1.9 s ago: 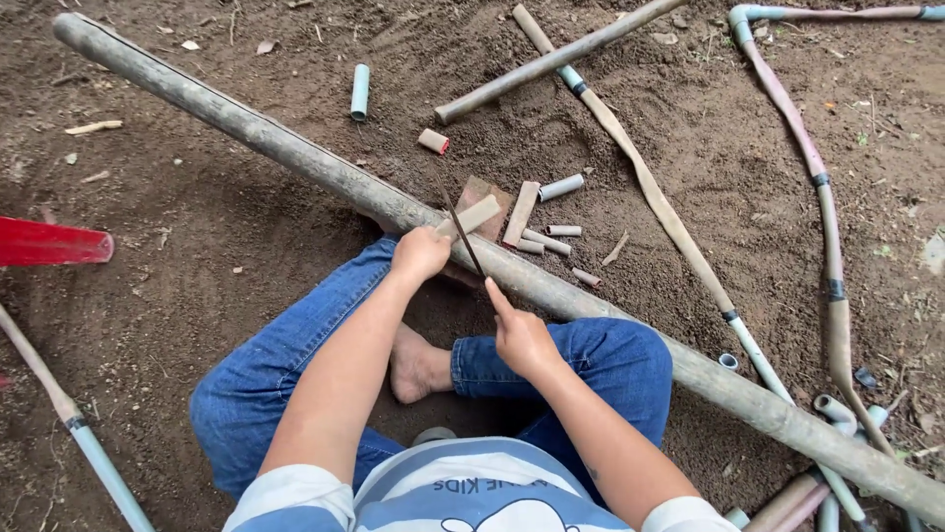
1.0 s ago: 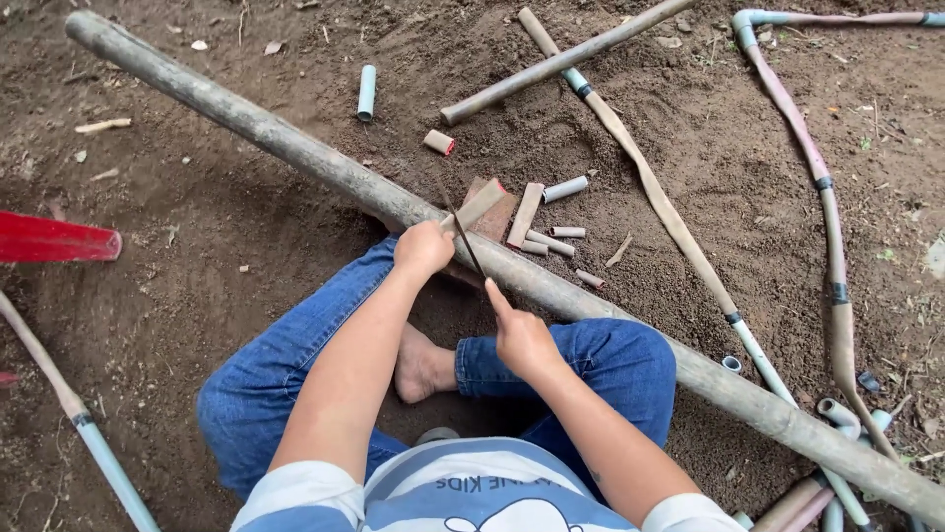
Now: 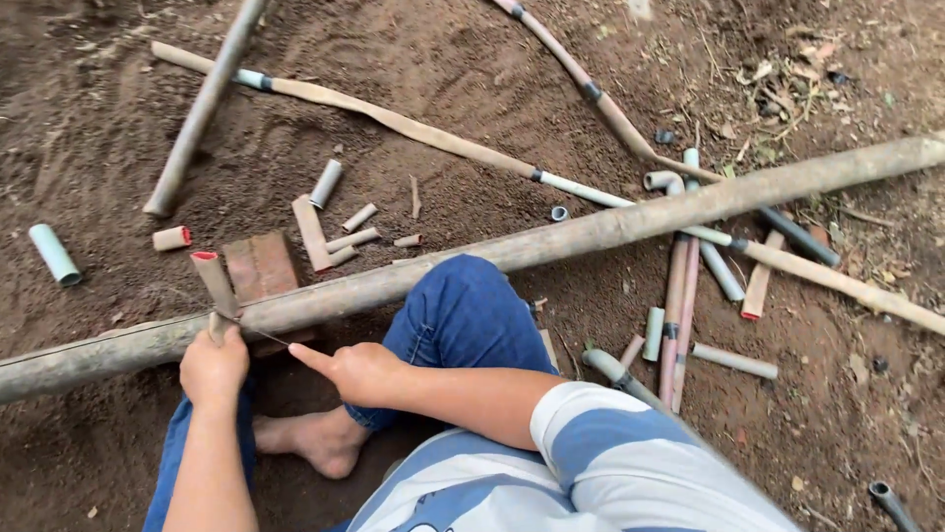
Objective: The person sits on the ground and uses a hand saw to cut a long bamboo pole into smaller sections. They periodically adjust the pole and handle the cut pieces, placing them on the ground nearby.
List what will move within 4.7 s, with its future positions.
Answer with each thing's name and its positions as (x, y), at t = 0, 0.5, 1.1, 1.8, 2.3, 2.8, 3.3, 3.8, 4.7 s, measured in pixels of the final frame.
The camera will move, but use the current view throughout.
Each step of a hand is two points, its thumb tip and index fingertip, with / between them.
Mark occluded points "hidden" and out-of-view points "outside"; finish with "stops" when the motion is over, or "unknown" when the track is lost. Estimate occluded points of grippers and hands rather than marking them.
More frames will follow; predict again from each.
hand saw with black handle: (269, 337) (266, 332) (266, 323) (264, 343) (276, 336) (270, 351) (293, 331) (297, 327) (268, 335)
short tan hose piece with red lining: (219, 296) (215, 295) (219, 301) (245, 307) (237, 309) (234, 298) (242, 306) (298, 300) (291, 315)
left hand: (234, 329)/(221, 341) (232, 331)/(220, 345) (237, 330)/(227, 344) (250, 341)/(249, 347) (248, 341)/(251, 345) (242, 339)/(242, 341) (243, 343)/(241, 326) (287, 327)/(273, 312) (263, 334)/(260, 342)
right hand: (343, 368)/(295, 342) (338, 376)/(293, 342) (321, 363)/(283, 331) (335, 373)/(288, 347) (362, 363)/(330, 336) (355, 387)/(317, 364) (371, 380)/(353, 348) (373, 361)/(345, 328) (343, 366)/(310, 342)

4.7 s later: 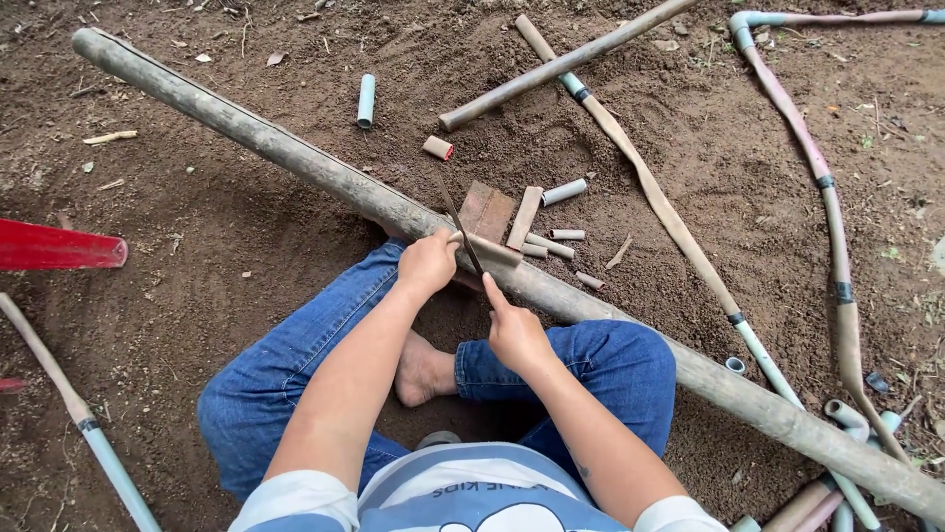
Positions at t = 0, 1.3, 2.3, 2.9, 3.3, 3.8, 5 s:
hand saw with black handle: (470, 248) (470, 268) (473, 266) (466, 253) (464, 246) (470, 242) (476, 266)
short tan hose piece with red lining: (481, 247) (457, 211) (461, 216) (460, 217) (464, 224) (478, 224) (460, 213)
right hand: (501, 312)/(490, 276) (507, 340)/(494, 304) (507, 337)/(494, 301) (496, 314)/(483, 277) (491, 306)/(480, 271) (492, 304)/(490, 280) (506, 327)/(502, 298)

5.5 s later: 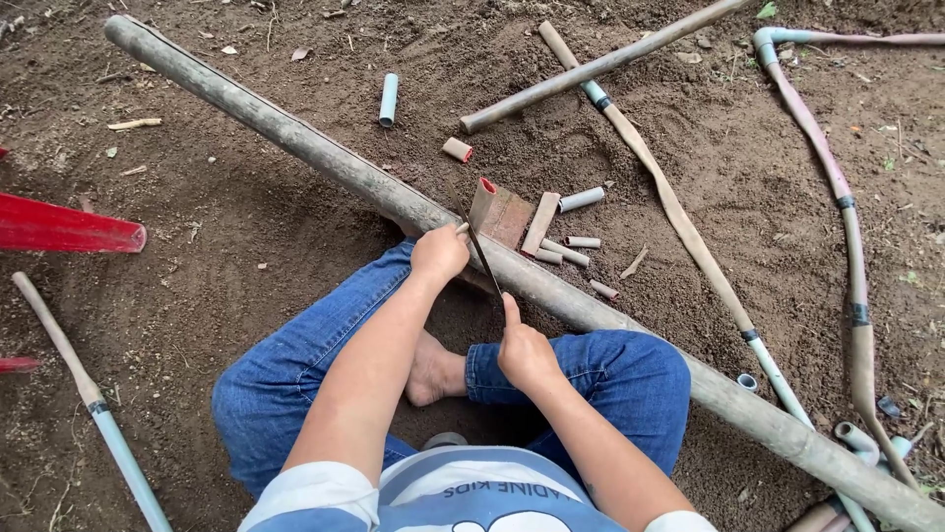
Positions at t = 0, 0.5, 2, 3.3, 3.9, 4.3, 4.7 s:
right hand: (514, 333)/(512, 296) (506, 316)/(502, 283) (507, 308)/(505, 283) (508, 330)/(509, 304) stops

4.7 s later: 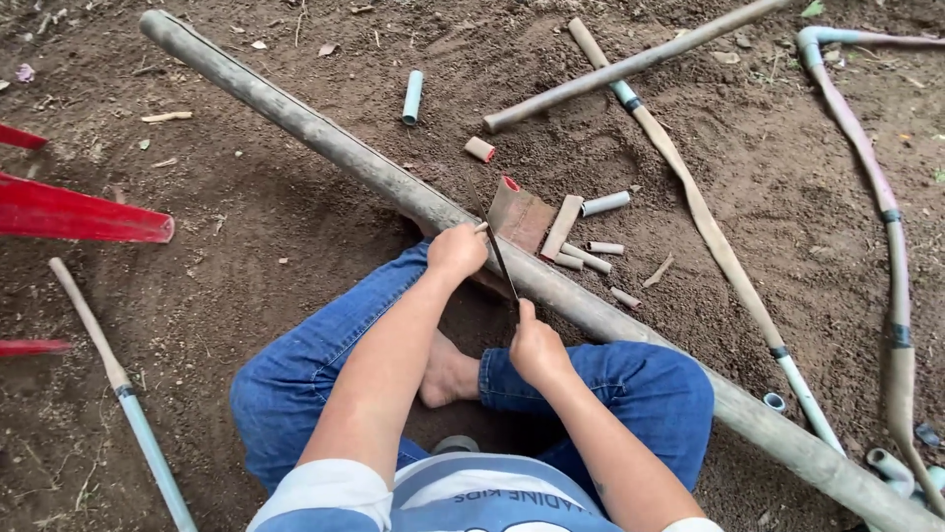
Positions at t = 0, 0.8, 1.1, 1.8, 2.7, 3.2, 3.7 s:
hand saw with black handle: (503, 270) (503, 267) (506, 274) (519, 254) (508, 238) stops
short tan hose piece with red lining: (490, 216) (488, 222) (477, 239) (442, 259) (502, 308) (515, 312) (514, 312)
left hand: (481, 234)/(476, 240) (487, 241)/(479, 245) (484, 248)/(474, 251) (441, 241)/(457, 262) (516, 328)/(507, 317) (522, 327)/(515, 321) (531, 330)/(527, 320)
right hand: (527, 325)/(526, 305) (526, 318)/(527, 296) (527, 329)/(530, 303) (539, 315)/(548, 290) (535, 331)/(530, 321) (526, 329)/(544, 330) (535, 327)/(527, 321)

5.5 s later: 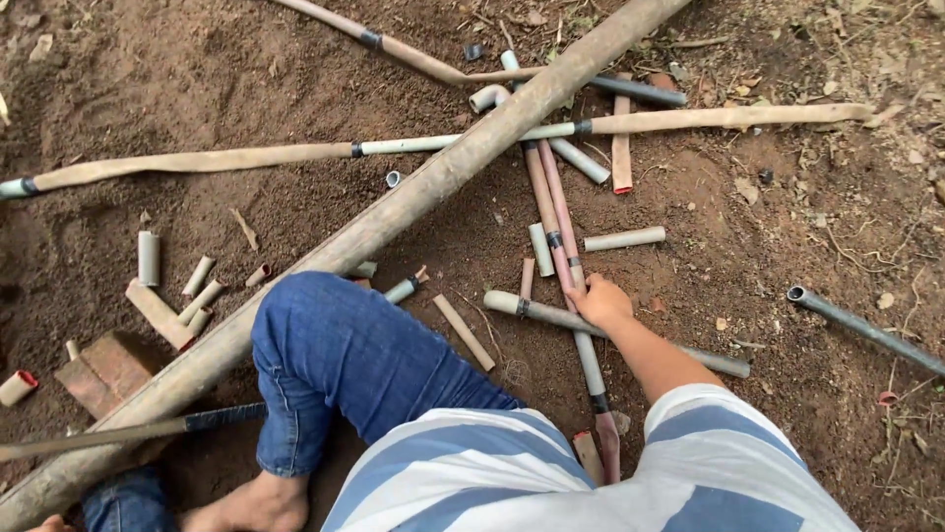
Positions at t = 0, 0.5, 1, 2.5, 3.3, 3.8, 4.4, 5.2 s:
short tan hose piece with red lining: hidden outside (238, 454) stops
pink pipe with black tape joints: (555, 241) (559, 228) (559, 228) (552, 233) (552, 233) (546, 234) (568, 268) (554, 292)
short pale pipe with taped end: (402, 290) (402, 290) (402, 290) (385, 306) (380, 299) stops
left hand: (40, 478)/(41, 478) (9, 488)/(20, 480) (73, 489)/(78, 481) outside/(117, 525) (113, 517)/(117, 507) (126, 494)/(131, 483) (132, 490)/(139, 482) (114, 502)/(121, 493)
right hand: (567, 291)/(586, 287) (575, 276)/(582, 274) (590, 279)/(590, 278) (424, 300)/(422, 284) (481, 272)/(495, 259) (548, 256)/(559, 256) (595, 276)/(600, 287) (625, 246)/(636, 236)

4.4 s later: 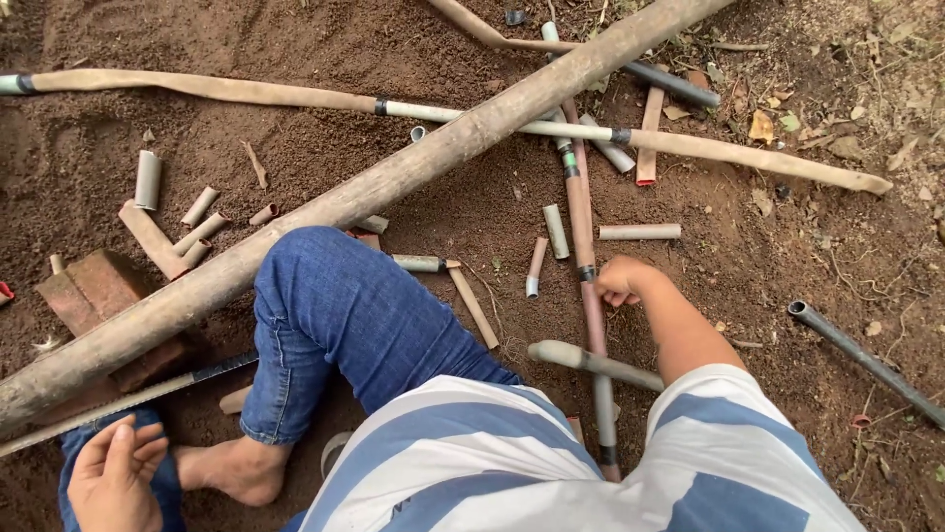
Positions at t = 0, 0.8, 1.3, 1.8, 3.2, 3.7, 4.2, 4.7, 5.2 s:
pink pipe with black tape joints: (586, 273) (572, 293) (572, 293) (572, 293) hidden hidden hidden hidden hidden
short grey pipe section: (639, 232) (632, 258) (656, 224) hidden hidden (408, 287) (328, 395) hidden hidden
flat tan hose length with red lining: (651, 126) (651, 126) (651, 126) (653, 157) hidden (381, 212) (177, 301) hidden hidden
left hand: (119, 430)/(125, 422) (99, 439)/(106, 431) (109, 456)/(117, 448) (123, 497)/(132, 488) (250, 467)/(250, 458) (238, 458)/(242, 446) (174, 509)/(189, 502) outside outside
right hand: (607, 284)/(609, 297) (636, 261)/(648, 253) (644, 225)/(654, 230) (642, 192)/(650, 199) unknown

